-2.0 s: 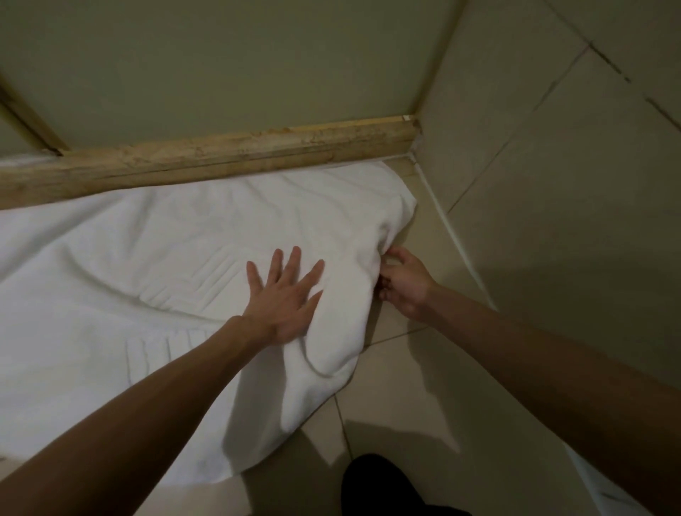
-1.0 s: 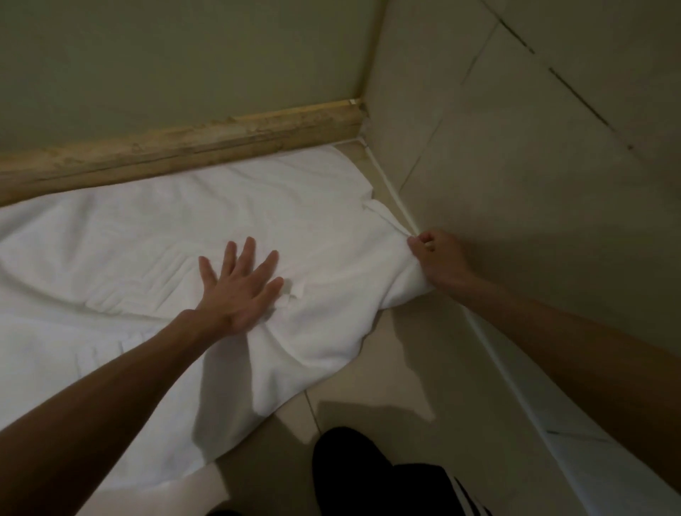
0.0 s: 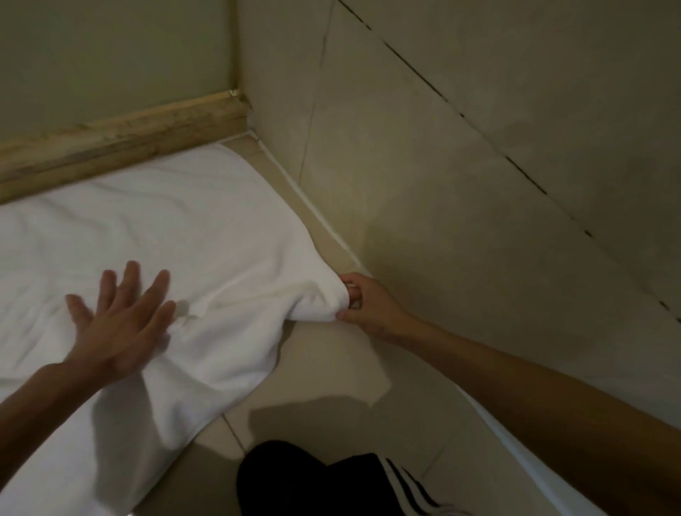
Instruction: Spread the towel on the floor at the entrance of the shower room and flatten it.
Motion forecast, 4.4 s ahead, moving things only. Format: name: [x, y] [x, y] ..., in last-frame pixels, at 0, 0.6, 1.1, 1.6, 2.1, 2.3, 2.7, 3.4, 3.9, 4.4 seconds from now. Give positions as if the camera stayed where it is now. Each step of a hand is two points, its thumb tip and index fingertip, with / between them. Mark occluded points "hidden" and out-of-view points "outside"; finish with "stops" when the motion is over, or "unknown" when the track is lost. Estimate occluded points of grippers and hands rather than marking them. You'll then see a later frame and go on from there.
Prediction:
white towel: [64, 335] [43, 346] [36, 350] [20, 359] [22, 363] [18, 368] [55, 358] [13, 382] [18, 377] [27, 370]
left hand: [169, 311]/[162, 271] [171, 311]/[162, 272] [179, 316]/[163, 272] [184, 327]/[159, 275] [181, 328]/[164, 278] [160, 333]/[149, 286] [60, 391]/[44, 344] outside outside outside
right hand: [333, 317]/[330, 284] [366, 282]/[356, 265] [366, 309]/[358, 299] [309, 311]/[307, 276] [301, 309]/[301, 271] [265, 310]/[263, 274] [139, 356]/[127, 317] outside outside outside

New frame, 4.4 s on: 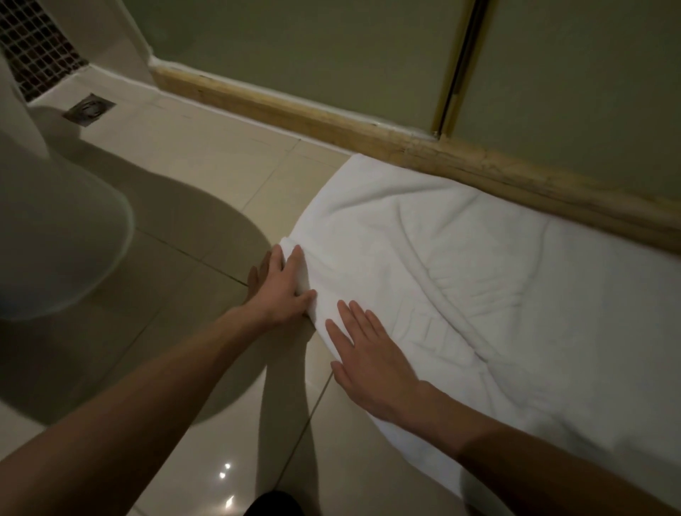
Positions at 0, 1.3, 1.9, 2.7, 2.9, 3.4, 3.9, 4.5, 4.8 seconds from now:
white towel: [492, 330] [487, 333] [490, 333] [487, 328] [487, 331] [478, 332] [476, 331] [479, 333] [483, 325]
left hand: [315, 289]/[296, 243] [307, 256]/[315, 229] [307, 233]/[319, 213] [296, 303]/[298, 264] [277, 299]/[278, 274] [245, 325]/[255, 305] [315, 349]/[302, 301] [319, 344]/[307, 296] [337, 303]/[330, 263]
right hand: [329, 358]/[327, 314] [345, 351]/[335, 314] [353, 342]/[350, 307] [368, 323]/[372, 318] [355, 333]/[356, 318] [329, 373]/[334, 332] [329, 382]/[335, 329] [328, 380]/[333, 326] [352, 331]/[359, 291]

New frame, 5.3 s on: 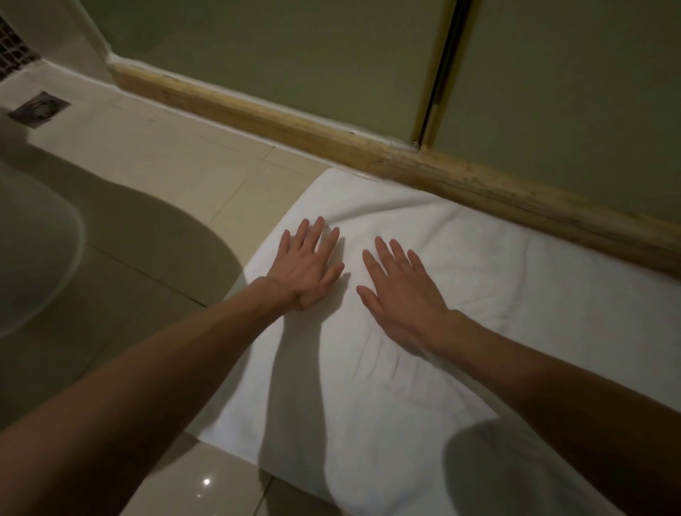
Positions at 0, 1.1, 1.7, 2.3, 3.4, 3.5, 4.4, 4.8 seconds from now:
white towel: [463, 351] [444, 336] [437, 330] [436, 331] [464, 343] [468, 355] [459, 364] [457, 363]
left hand: [341, 262]/[335, 225] [361, 228]/[351, 192] [360, 230]/[350, 195] [359, 213]/[354, 181] [309, 306]/[299, 265] [304, 331]/[291, 285] [259, 404]/[242, 352] [269, 404]/[250, 349]
right hand: [359, 283]/[367, 249] [357, 238]/[363, 208] [365, 233]/[368, 204] [365, 222]/[372, 195] [316, 327]/[315, 286] [305, 351]/[305, 307] [292, 440]/[283, 387] [290, 443]/[289, 383]

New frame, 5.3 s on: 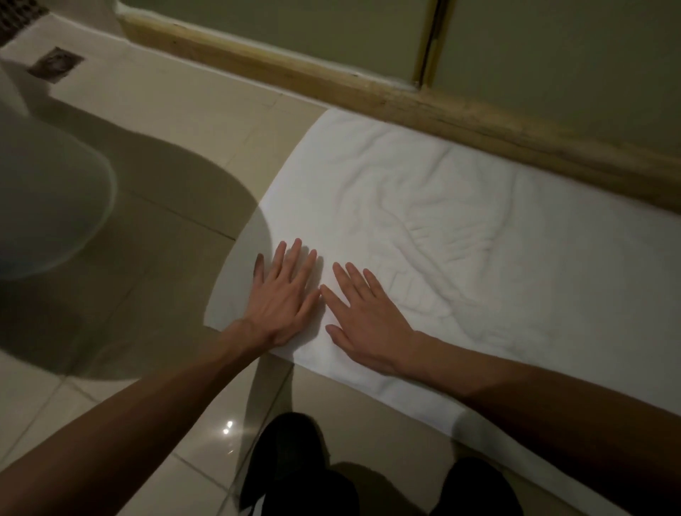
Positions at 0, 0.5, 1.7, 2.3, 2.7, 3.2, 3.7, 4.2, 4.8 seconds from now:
white towel: [452, 275] [461, 276] [475, 268] [478, 255] [481, 258] [485, 255] [484, 259] stops
left hand: [322, 287]/[314, 246] [436, 269]/[429, 230] [647, 266]/[661, 228] [664, 268]/[679, 232] outside outside outside outside outside
right hand: [328, 321]/[326, 283] [463, 298]/[476, 262] [669, 270]/outside [665, 255]/[679, 233] [680, 264]/outside outside outside outside outside

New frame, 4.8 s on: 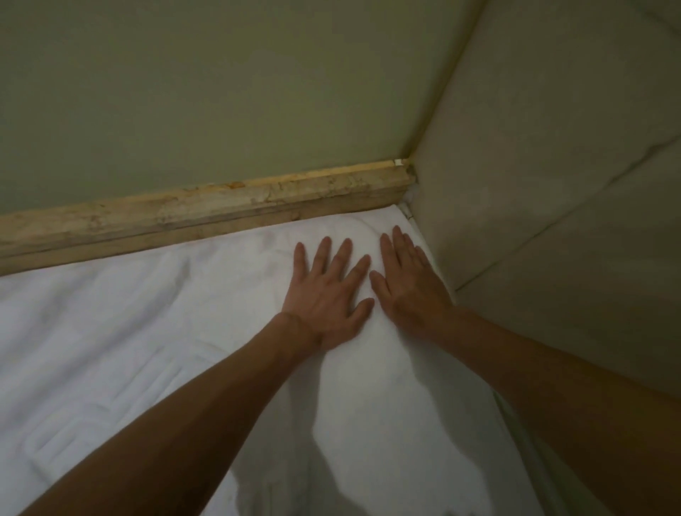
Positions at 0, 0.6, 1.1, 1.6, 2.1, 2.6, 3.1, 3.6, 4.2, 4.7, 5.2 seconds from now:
white towel: [165, 420] [145, 454] [137, 477] [137, 476] [137, 472] [141, 465] [148, 458] [137, 479] [135, 468] [136, 467] [128, 495]
left hand: [374, 295]/[368, 249] [383, 426]/[386, 359] outside/[450, 501] outside/[457, 511] outside/[466, 509] outside/[463, 515] outside/[441, 496] outside/[293, 436] [278, 512]/[259, 424] outside/[222, 438] outside
right hand: [374, 272]/[386, 233] [411, 396]/[422, 337] outside/[477, 480] outside/[480, 488] outside/[489, 486] outside/[496, 490] outside/[489, 482] [333, 489]/[340, 417] [304, 475]/[320, 402] [251, 494]/[266, 414] outside/[235, 508]

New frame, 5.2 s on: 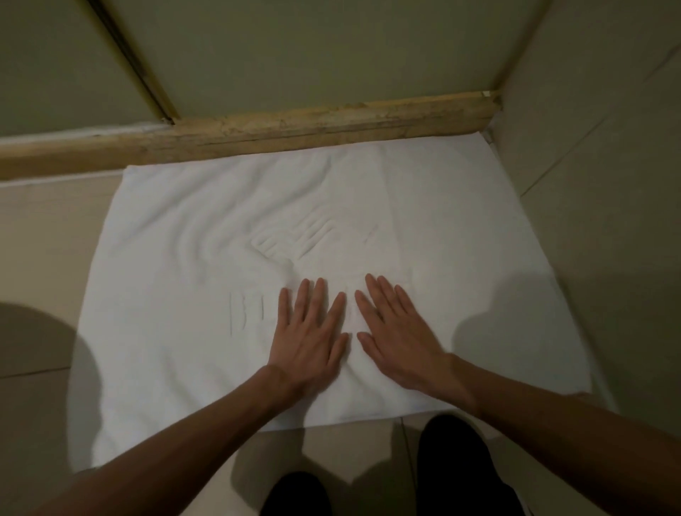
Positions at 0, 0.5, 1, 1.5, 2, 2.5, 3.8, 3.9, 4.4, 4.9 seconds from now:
white towel: [314, 261] [315, 263] [316, 264] [316, 263] [311, 264] [309, 265] [341, 241] [342, 241] [323, 244] [316, 247]
left hand: [350, 331]/[340, 287] [337, 337]/[328, 293] [305, 337]/[288, 296] [274, 336]/[252, 298] [218, 348]/[189, 311] [212, 342]/[182, 307] [351, 175]/[339, 148] [346, 176]/[336, 148] [267, 182]/[252, 155] [208, 187]/[183, 166]
right hand: [360, 328]/[362, 290] [359, 334]/[361, 294] [328, 340]/[331, 302] [289, 355]/[286, 313] [249, 365]/[245, 323] [247, 355]/[244, 314] [350, 174]/[351, 148] stops

